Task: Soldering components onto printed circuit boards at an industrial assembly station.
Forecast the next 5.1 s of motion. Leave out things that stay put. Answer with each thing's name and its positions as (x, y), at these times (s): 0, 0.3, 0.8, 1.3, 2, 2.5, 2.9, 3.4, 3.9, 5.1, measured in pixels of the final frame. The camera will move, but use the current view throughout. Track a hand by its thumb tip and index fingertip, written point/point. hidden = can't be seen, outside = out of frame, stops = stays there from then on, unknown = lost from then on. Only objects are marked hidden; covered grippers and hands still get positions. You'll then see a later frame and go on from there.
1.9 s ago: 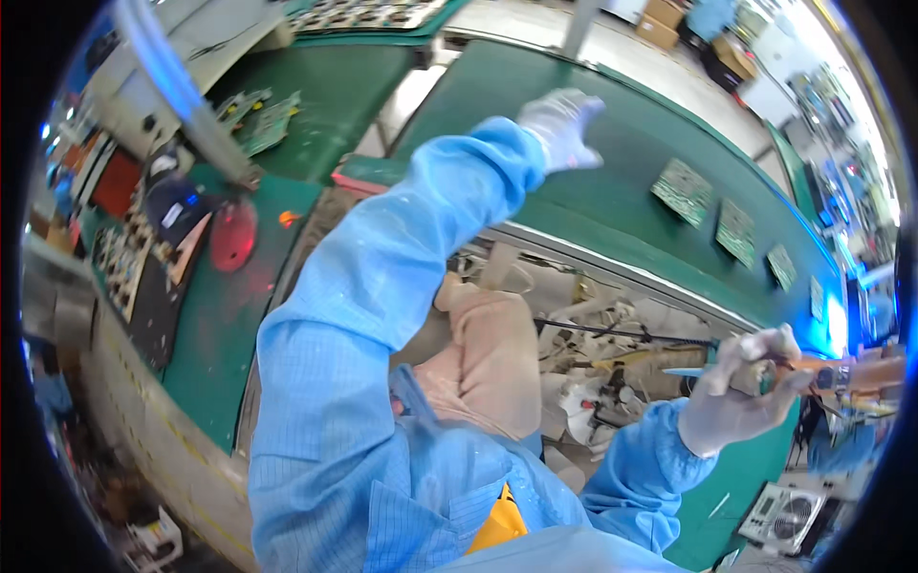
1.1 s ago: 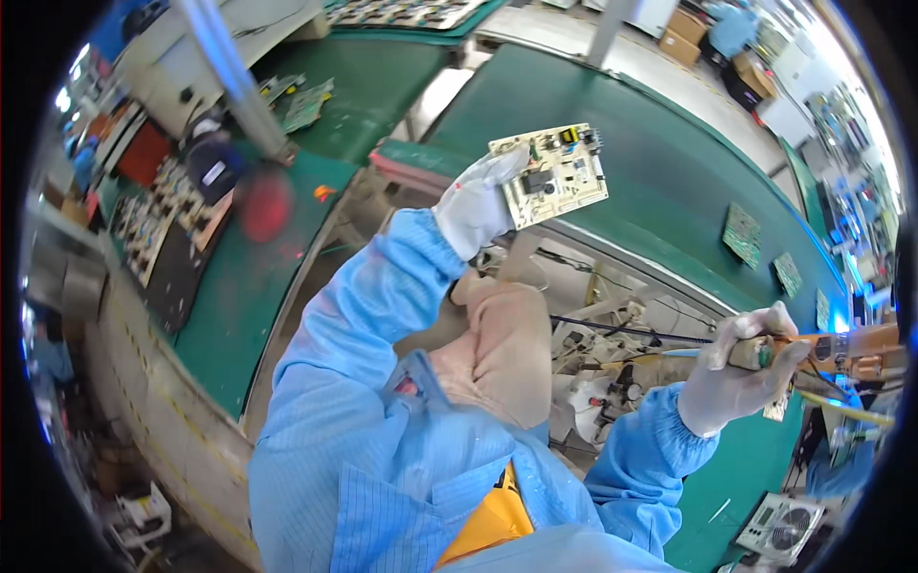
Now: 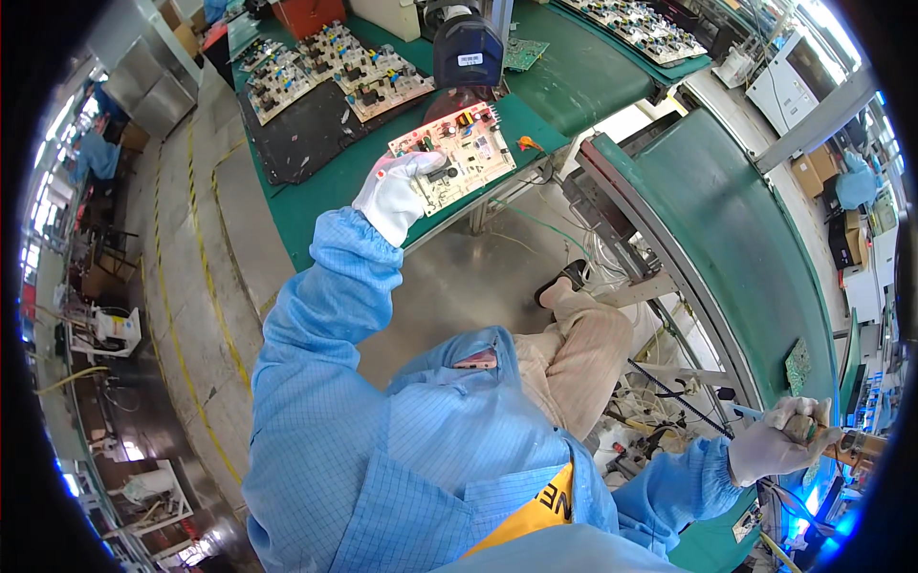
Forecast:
cream circuit board with green underside: (452, 156) (451, 154) (460, 155) (515, 250) (442, 153) (435, 157) (426, 146) (429, 157) (431, 148) (514, 240)
left hand: (433, 155)/(449, 153) (426, 149)/(442, 145) (430, 146)/(450, 139) (498, 230)/(521, 217) (407, 138)/(425, 134) (402, 137)/(422, 132) (390, 122)/(413, 124) (405, 143)/(426, 135) (405, 121)/(427, 128) (508, 232)/(535, 208)

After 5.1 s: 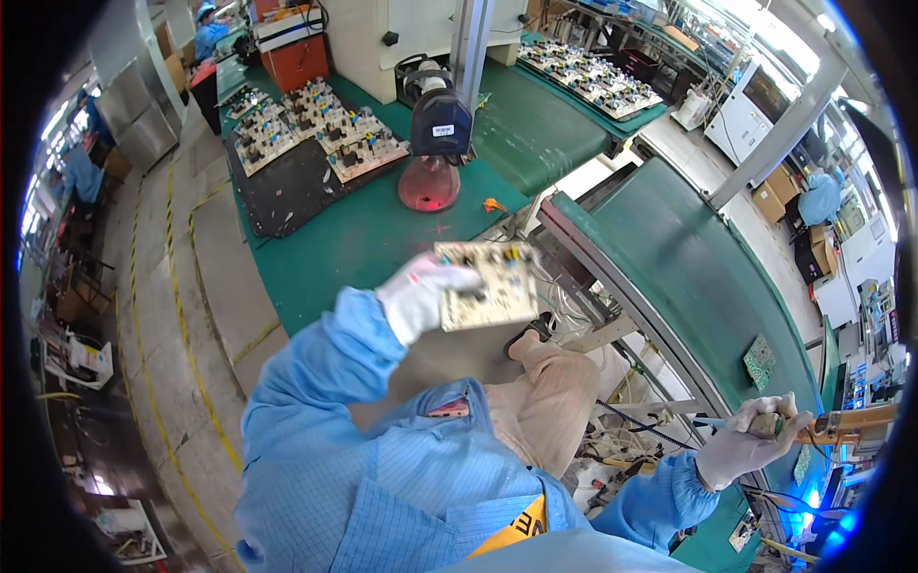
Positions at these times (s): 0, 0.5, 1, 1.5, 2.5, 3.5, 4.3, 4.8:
cream circuit board with green underside: (486, 285) (611, 358) (636, 369) (652, 365) (635, 367) (637, 364) (644, 347) (640, 348)
hanging glue dispenser with blue nozzle: (767, 425) (761, 409) (750, 405) (753, 360) (761, 358) (759, 367) (764, 375) (765, 377)
left hand: (480, 278)/(503, 257) (597, 360)/(611, 357) (622, 375)/(644, 352) (629, 383)/(647, 355) (587, 389)/(631, 361) (608, 365)/(621, 340) (614, 327)/(620, 323) (605, 321)/(616, 316)
right hand: (801, 426)/(786, 402) (787, 410)/(798, 378) (788, 394)/(781, 383) (796, 355)/(773, 330) (793, 358)/(780, 330) (785, 361)/(776, 332) (794, 375)/(776, 351) (795, 378)/(775, 359)

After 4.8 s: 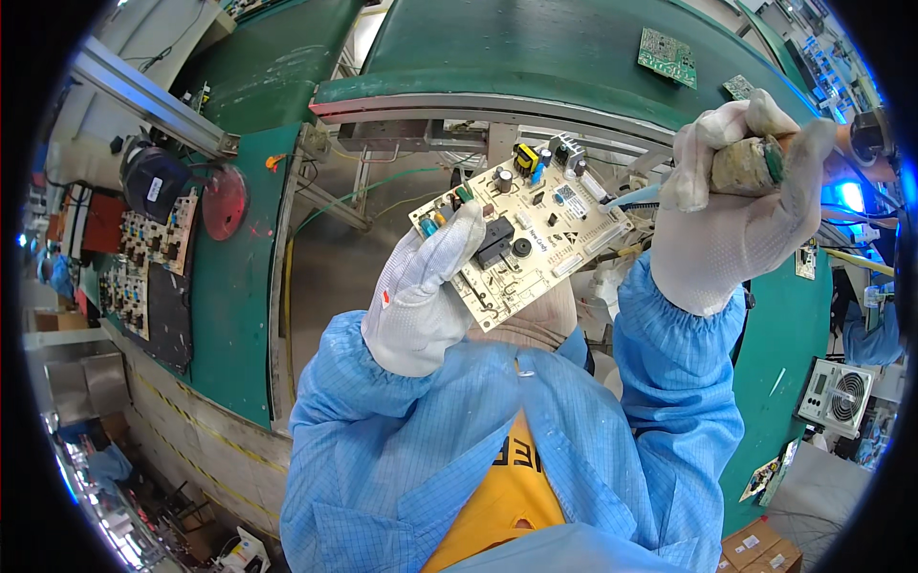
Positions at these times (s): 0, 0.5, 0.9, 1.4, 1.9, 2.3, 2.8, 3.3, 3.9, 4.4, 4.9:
cream circuit board with green underside: (519, 232) (257, 100) (245, 81) (222, 110) stops
cream circuit board with green underside: (667, 56) (667, 56) (667, 56) (667, 49) (499, 44) (252, 296) (230, 300) (217, 285) (271, 335) (370, 340) (484, 330)
hanging glue dispenser with blue nozzle: (749, 166) (792, 207) (800, 229) (781, 213) (775, 227) (794, 220) (797, 221) (802, 219) (791, 219) (767, 209) (745, 198)
left hand: (458, 226)/(477, 200) (324, 83)/(316, 61) (281, 86)/(267, 65) (667, 97)/(664, 46) (477, 49)/(505, 45) (267, 259)/(270, 227) (235, 286)/(246, 269) (208, 269)/(216, 246) (302, 278)/(311, 242) (447, 253)/(455, 213) (525, 277)/(543, 212)
right hand: (807, 148)/(750, 125) (842, 201)/(814, 167) (850, 221)/(816, 187) (834, 209)/(789, 172) (831, 211)/(791, 179) (848, 206)/(810, 180) (845, 205)/(814, 188) (849, 201)/(812, 181) (842, 210)/(809, 168) (827, 198)/(782, 152) (803, 169)/(779, 141)

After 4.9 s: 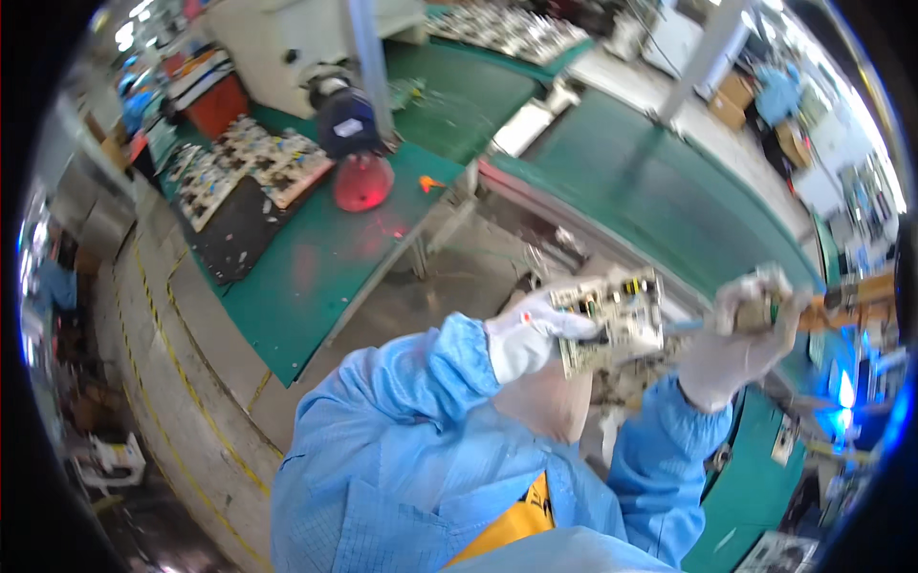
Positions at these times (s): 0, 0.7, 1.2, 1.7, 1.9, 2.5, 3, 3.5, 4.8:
cream circuit board with green underside: (607, 321) (625, 310) (617, 304) (606, 317) (602, 319) (599, 315) (600, 315) (595, 300) (393, 44)
hanging glue dispenser with blue nozzle: (756, 314) (748, 267) (758, 270) (752, 261) (759, 260) (759, 267) (762, 264) (763, 279) (785, 337)
left hand: (595, 323)/(615, 287) (597, 349)/(620, 308) (597, 325)/(608, 282) (582, 341)/(604, 293) (573, 344)/(599, 305) (572, 325)/(586, 285) (594, 312)/(595, 277) (581, 282)/(588, 267) (407, 52)/(409, 39)
right hand: (799, 299)/(788, 281) (796, 259)/(763, 222) (817, 281)/(778, 244) (787, 245)/(751, 229) (789, 250)/(754, 229) (765, 253)/(769, 228) (809, 269)/(768, 233) (787, 280)/(772, 246) (800, 370)/(800, 322)

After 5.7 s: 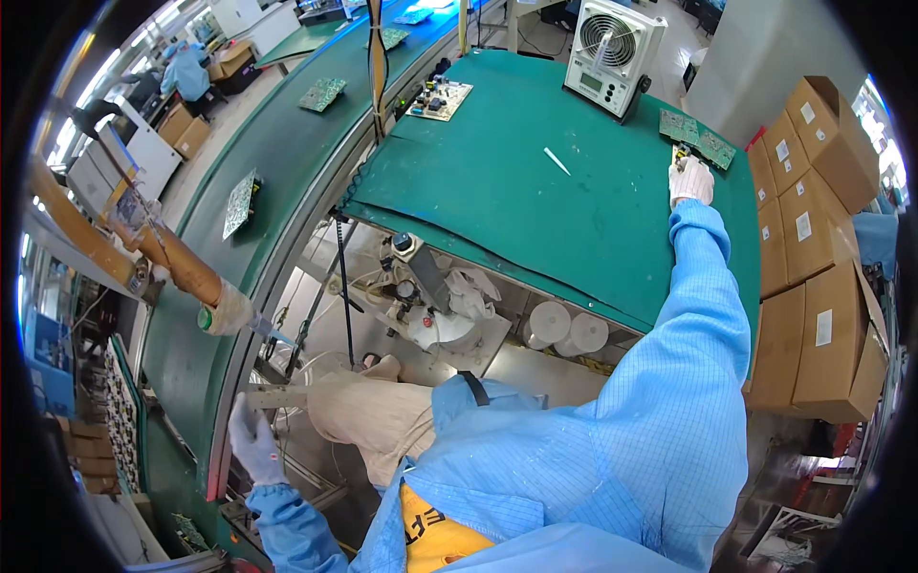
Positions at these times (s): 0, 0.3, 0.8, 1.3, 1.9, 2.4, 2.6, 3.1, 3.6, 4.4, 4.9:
cream circuit board with green underside: (680, 160) (641, 164) (382, 395) (312, 476) (305, 546) (316, 572) (313, 568) (307, 568) (309, 568) (303, 558) (296, 498)
hanging glue dispenser with blue nozzle: (222, 312) (222, 312) (222, 312) (222, 312) (222, 312) (222, 312) (222, 312) (222, 312) (222, 312) (236, 352) (214, 412)
left hand: (259, 415)/(241, 396) (330, 410)/(322, 383) (378, 444)/(383, 383) (345, 518)/(308, 457) (323, 555)/(304, 539) outside outside outside outside (323, 509)/(307, 481) (324, 487)/(312, 454)
right hand: (675, 166)/(685, 162) (639, 176)/(654, 167) (439, 421)/(407, 424) (366, 472)/(329, 466) (336, 516)/(304, 511) (361, 503)/(345, 510) (364, 499)/(349, 505) (366, 492)/(351, 498) (328, 301)/(314, 200) (208, 348)/(184, 309) (167, 380)/(170, 386)

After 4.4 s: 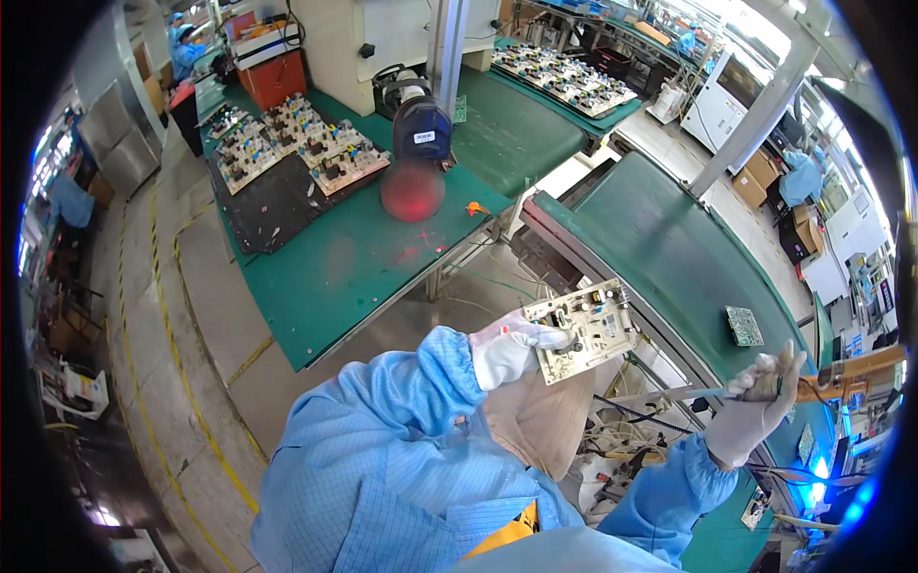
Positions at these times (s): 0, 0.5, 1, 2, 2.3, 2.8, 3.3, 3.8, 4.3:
cream circuit board with green underside: (579, 329) (643, 354) (656, 361) (629, 374) (631, 374) (634, 370) (636, 371) (614, 360) (616, 347)
hanging glue dispenser with blue nozzle: (767, 387) (755, 349) (746, 355) (739, 359) (741, 361) (743, 371) (741, 377) (738, 392) (749, 391)
left hand: (569, 336)/(588, 321) (620, 375)/(633, 361) (627, 391)/(639, 373) (573, 403)/(616, 369) (582, 401)/(618, 369) (600, 392)/(622, 365) (613, 380)/(623, 368) (577, 364)/(598, 343) (566, 353)/(601, 337)
right hand: (782, 373)/(795, 348) (794, 338)/(776, 309) (770, 330)/(763, 303) (783, 324)/(772, 308) (800, 338)/(771, 309) (793, 332)/(771, 313) (795, 348)/(770, 320) (778, 354)/(771, 327) (792, 361)/(787, 335)

